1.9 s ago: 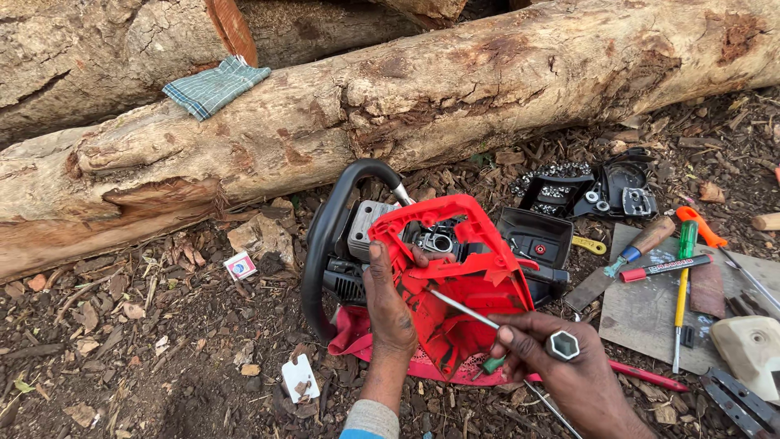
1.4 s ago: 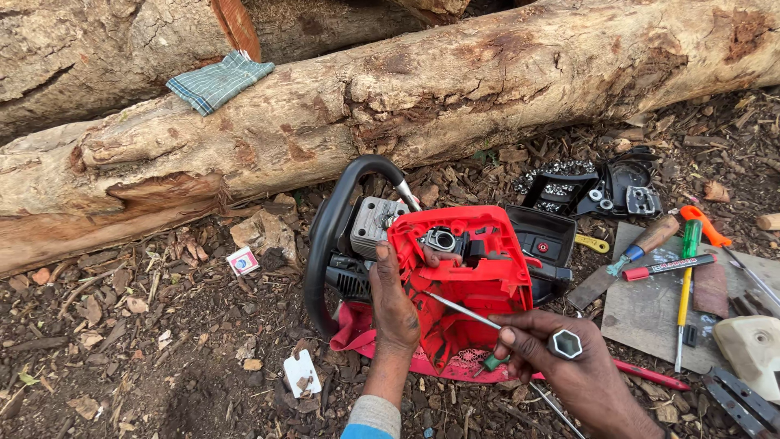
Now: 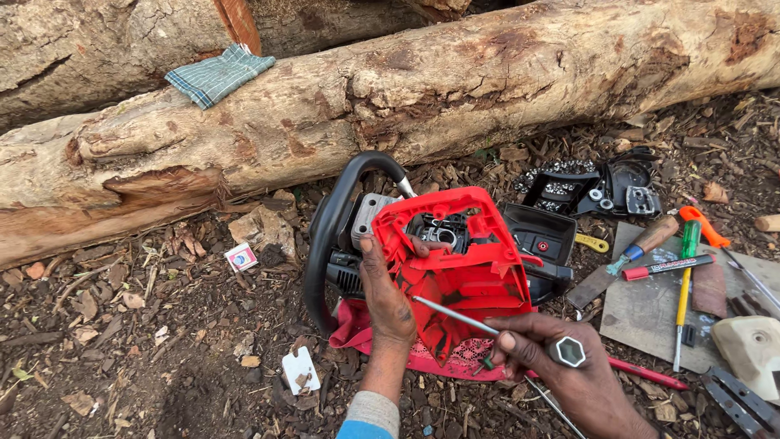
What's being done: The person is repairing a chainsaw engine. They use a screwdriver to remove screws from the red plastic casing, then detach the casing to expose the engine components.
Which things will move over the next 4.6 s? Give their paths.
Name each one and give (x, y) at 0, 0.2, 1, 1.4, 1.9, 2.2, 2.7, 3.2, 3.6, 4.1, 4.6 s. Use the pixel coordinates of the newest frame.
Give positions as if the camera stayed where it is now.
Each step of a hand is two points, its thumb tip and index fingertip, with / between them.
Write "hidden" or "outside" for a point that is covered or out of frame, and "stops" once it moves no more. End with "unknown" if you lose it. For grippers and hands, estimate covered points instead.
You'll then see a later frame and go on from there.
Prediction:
red plastic chainsaw cover: (453, 271) (455, 272) (462, 275) (467, 278) (467, 276) (468, 278) (473, 283) (474, 279) (474, 278) (479, 285) (469, 279)
left hand: (359, 242)/(412, 229) (362, 244)/(416, 234) (370, 237)/(422, 242) (375, 237)/(430, 250) (375, 235)/(430, 248) (378, 234)/(433, 251) (386, 240)/(440, 260) (383, 236)/(439, 255) (384, 235)/(441, 253) (389, 238)/(445, 261) (380, 241)/(435, 260)
right hand: (506, 337)/(491, 332) (505, 337)/(490, 333) (509, 345)/(500, 324) (516, 354)/(505, 326) (528, 353)/(508, 322) (528, 353)/(509, 323) (515, 355)/(498, 324) (530, 357)/(508, 324) (542, 365)/(509, 324) (507, 351)/(494, 322) (507, 354)/(492, 325)

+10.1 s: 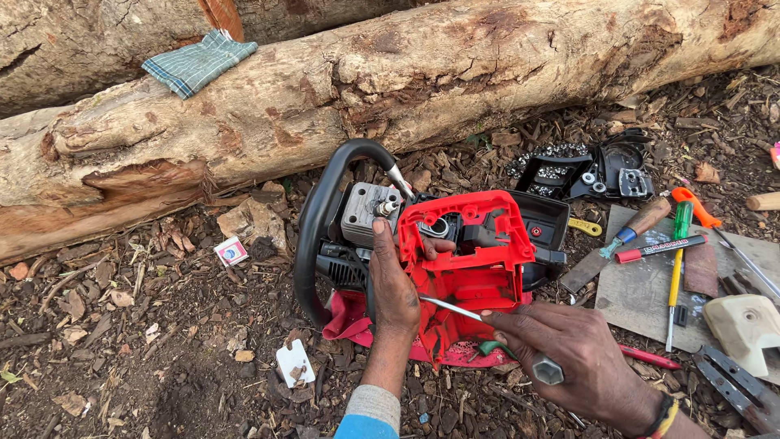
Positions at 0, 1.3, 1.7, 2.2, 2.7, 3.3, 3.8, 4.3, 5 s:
metal socket wrench screwdriver: (491, 322) (501, 318) (498, 323) (508, 322) (497, 322) (494, 334) (493, 332) (493, 332) (518, 307)
left hand: (369, 224)/(426, 252) (371, 227)/(428, 255) (371, 226)/(427, 253) (372, 225)/(427, 252) (381, 230)/(434, 260) (394, 231)/(438, 265) (402, 232)/(440, 267) (403, 232)/(440, 267) (384, 229)/(429, 252)
right hand: (505, 341)/(488, 313) (511, 331)/(501, 310) (507, 336)/(497, 314) (520, 325)/(513, 311) (503, 333)/(495, 311) (496, 352)/(479, 317) (500, 354)/(478, 314) (500, 352)/(475, 311) (526, 312)/(512, 290)

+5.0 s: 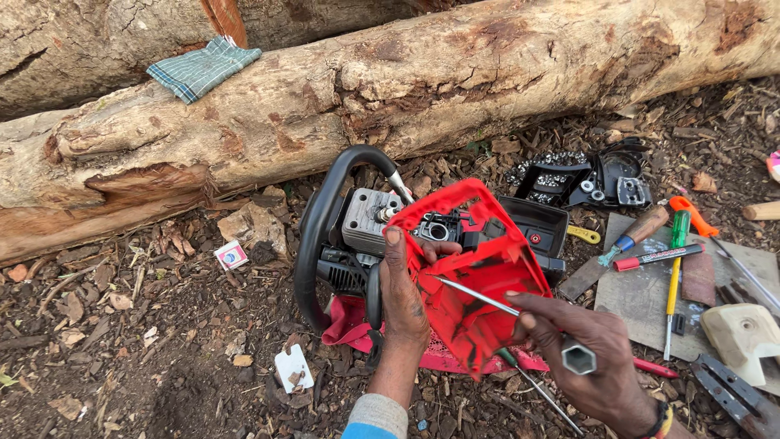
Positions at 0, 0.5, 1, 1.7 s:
red plastic chainsaw cover: (469, 274) (467, 246) (508, 248) (573, 300)
metal socket wrench screwdriver: (517, 313) (602, 243) (622, 244) (620, 223)
left hand: (385, 234)/(429, 257) (363, 254)/(403, 259) (470, 236)/(478, 218) (527, 285)/(539, 253)
right hand: (525, 319)/(511, 297) (620, 254)/(596, 249) (612, 260)/(610, 237) (635, 251)/(598, 233)

